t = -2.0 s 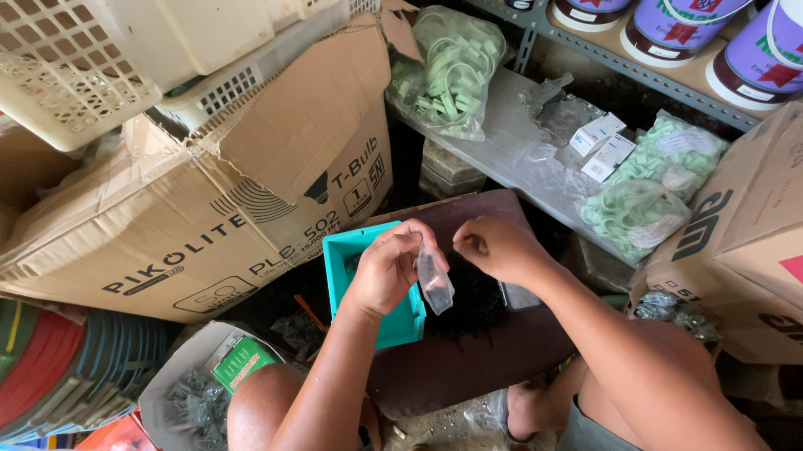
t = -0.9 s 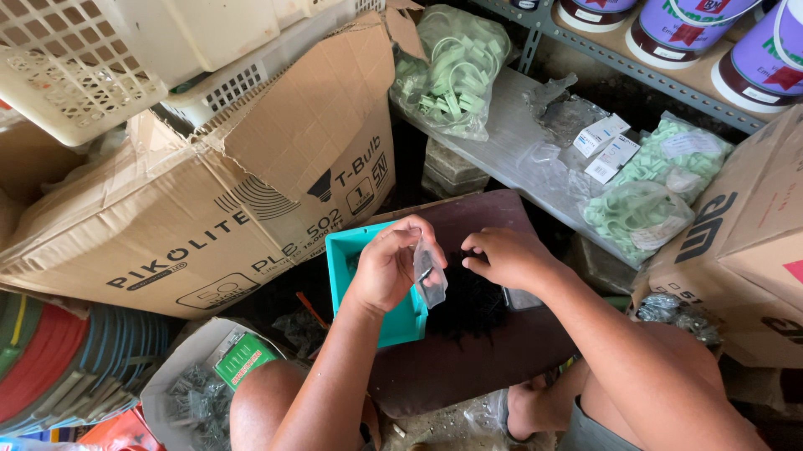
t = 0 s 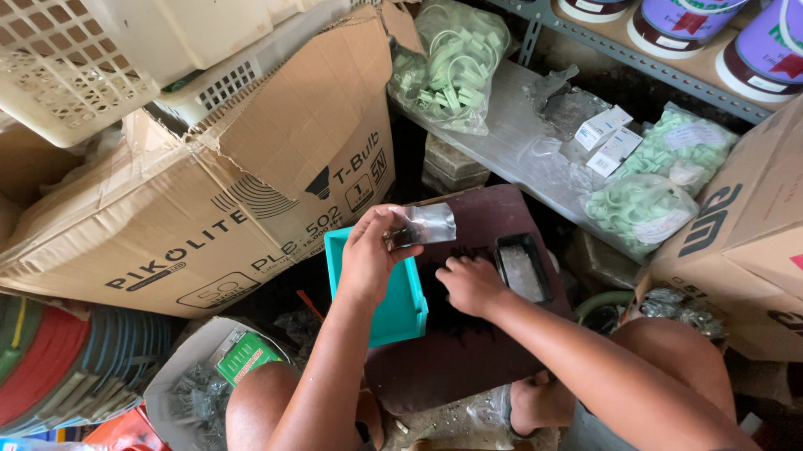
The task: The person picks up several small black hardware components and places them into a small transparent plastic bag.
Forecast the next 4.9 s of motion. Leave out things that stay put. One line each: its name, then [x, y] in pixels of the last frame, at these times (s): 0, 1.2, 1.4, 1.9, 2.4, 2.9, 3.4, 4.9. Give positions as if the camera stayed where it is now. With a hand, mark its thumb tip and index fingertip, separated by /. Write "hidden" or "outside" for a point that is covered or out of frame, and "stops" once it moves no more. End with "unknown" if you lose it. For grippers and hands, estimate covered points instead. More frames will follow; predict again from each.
right hand: [449, 294]/[444, 281] [445, 241]/[441, 230] [452, 210]/[450, 202] [460, 205]/[459, 192] [445, 223]/[432, 211] [451, 224]/[447, 209] [462, 207]/[457, 205] [463, 196]/[461, 188]

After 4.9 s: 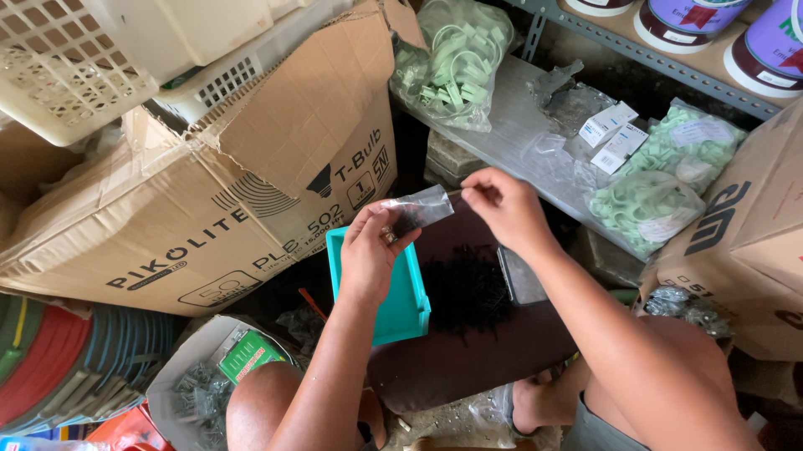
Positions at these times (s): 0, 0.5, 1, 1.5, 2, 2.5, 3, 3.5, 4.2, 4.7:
small transparent plastic bag: [420, 209] [430, 215] [433, 219] [435, 217] [442, 221] [436, 219] [413, 207] stops
small black screw: [454, 190] [454, 207] hidden hidden hidden hidden hidden hidden hidden hidden
left hand: [383, 214]/[392, 208] [397, 219]/[405, 215] [407, 220]/[418, 214] [414, 223]/[421, 211] [421, 227]/[426, 215] [400, 220]/[411, 215] [374, 210]/[387, 203] [373, 210]/[384, 207] stops
right hand: [466, 194]/[464, 185] [467, 205]/[457, 192] [456, 217]/[442, 203] [455, 226]/[444, 207] [451, 234]/[441, 217] [464, 215]/[466, 217] [455, 281]/[452, 275] [459, 278]/[460, 271] [466, 281]/[464, 283] [455, 262]/[463, 273]

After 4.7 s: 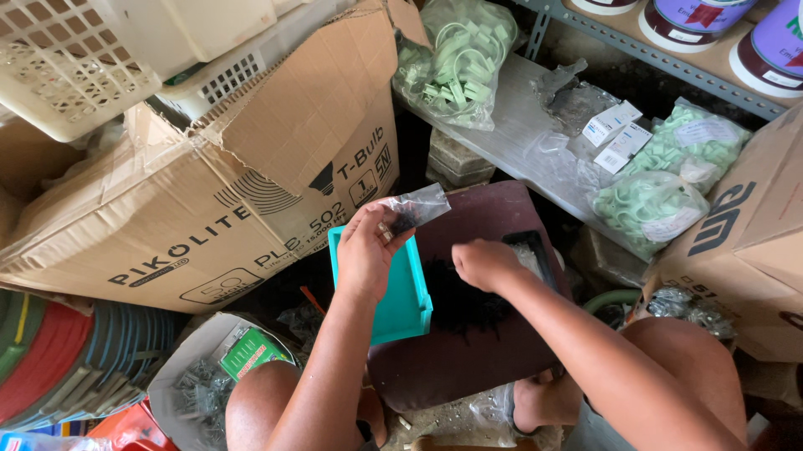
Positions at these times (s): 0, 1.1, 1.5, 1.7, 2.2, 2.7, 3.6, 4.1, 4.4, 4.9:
small transparent plastic bag: [418, 209] [426, 215] [426, 215] [427, 214] [434, 220] [423, 209] [422, 209] [426, 210] [431, 213] [433, 215]
small black screw: hidden hidden hidden hidden hidden hidden [451, 248] [454, 192] [461, 192] hidden
left hand: [378, 208]/[386, 208] [400, 214]/[411, 211] [407, 217]/[415, 207] [413, 219]/[417, 205] [408, 216]/[419, 208] [384, 210]/[397, 203] [383, 209]/[395, 205] [386, 211]/[397, 205] [392, 215]/[402, 210] [402, 216]/[411, 214]
right hand: [457, 261]/[465, 272] [451, 208]/[440, 195] [434, 231]/[424, 202] [443, 219]/[434, 197] [450, 223]/[442, 214] [464, 204]/[464, 205] [452, 250]/[450, 250] [465, 195]/[461, 194] [474, 194]/[476, 185] [458, 203]/[450, 195]

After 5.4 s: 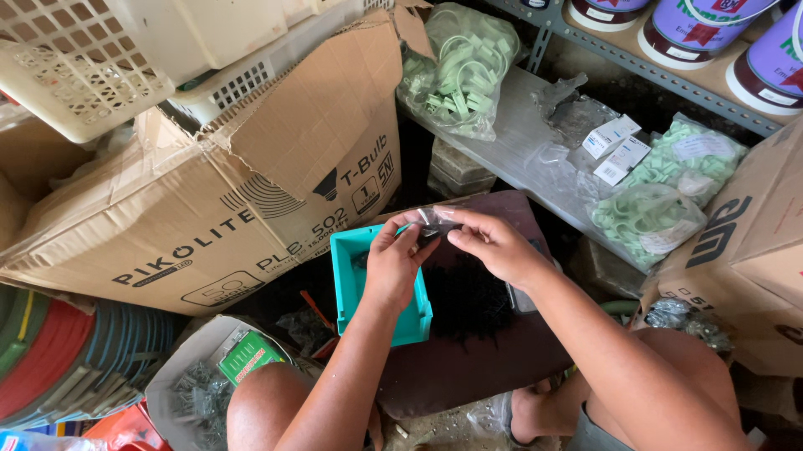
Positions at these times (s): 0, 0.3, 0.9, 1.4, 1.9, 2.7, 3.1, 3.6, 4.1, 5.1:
small black screw: hidden hidden hidden hidden hidden hidden hidden [453, 259] [464, 197] hidden
left hand: [415, 226]/[420, 217] [413, 225]/[418, 218] [417, 224]/[426, 219] [395, 218]/[404, 214] [390, 219]/[399, 215] [387, 219]/[398, 212] [387, 219]/[398, 213] [388, 217]/[399, 212] [391, 219]/[402, 213] [404, 222]/[412, 218]
right hand: [452, 236]/[443, 213] [458, 224]/[454, 209] [456, 231]/[459, 225] [474, 200]/[470, 202] [456, 301]/[448, 280] [459, 288]/[455, 282] [461, 286]/[461, 286] [461, 270]/[454, 259] [474, 206]/[475, 190] [460, 210]/[449, 202]

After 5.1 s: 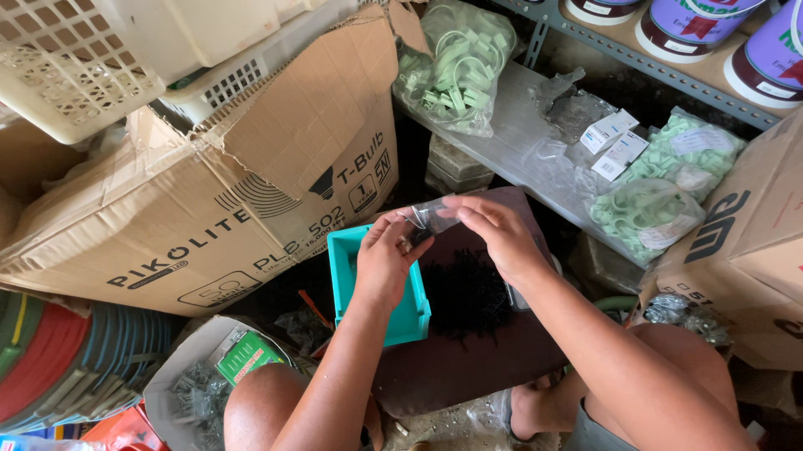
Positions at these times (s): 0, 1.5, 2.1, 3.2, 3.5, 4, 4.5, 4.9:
small black screw: hidden hidden [448, 266] [461, 195] [461, 192] hidden hidden hidden
left hand: [400, 220]/[409, 216] [387, 216]/[394, 213] [387, 216]/[395, 212] [392, 216]/[398, 212] [392, 216]/[400, 212] [399, 219]/[405, 214] [414, 223]/[417, 214] [421, 226]/[424, 215]
right hand: [457, 208]/[445, 199] [458, 285]/[455, 274] [450, 265]/[456, 269] [476, 189]/[472, 185] [478, 189]/[472, 182] [457, 204]/[453, 196] [454, 217]/[443, 206] [442, 227]/[431, 208]

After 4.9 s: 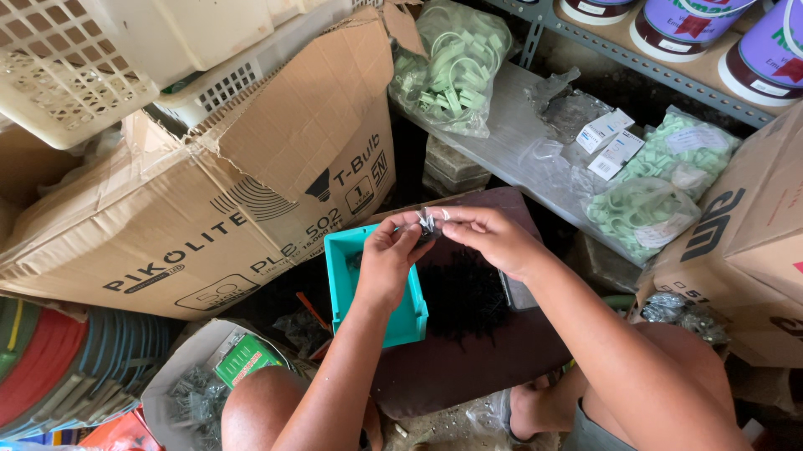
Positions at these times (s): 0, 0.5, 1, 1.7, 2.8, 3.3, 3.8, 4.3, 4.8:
small black screw: hidden hidden hidden [460, 269] [456, 198] hidden hidden hidden hidden
left hand: [416, 227]/[420, 216] [411, 222]/[419, 215] [380, 217]/[392, 211] [381, 218]/[392, 213] [389, 220]/[401, 214] [392, 220]/[404, 215] [398, 222]/[408, 217] [417, 228]/[418, 214] [409, 224]/[417, 217]
right hand: [437, 228]/[427, 209] [441, 231]/[437, 220] [454, 215]/[454, 213] [470, 261]/[466, 272] [462, 208]/[462, 193] [452, 207]/[439, 199] [459, 210]/[444, 199] [440, 227]/[428, 213] [442, 228]/[435, 218]

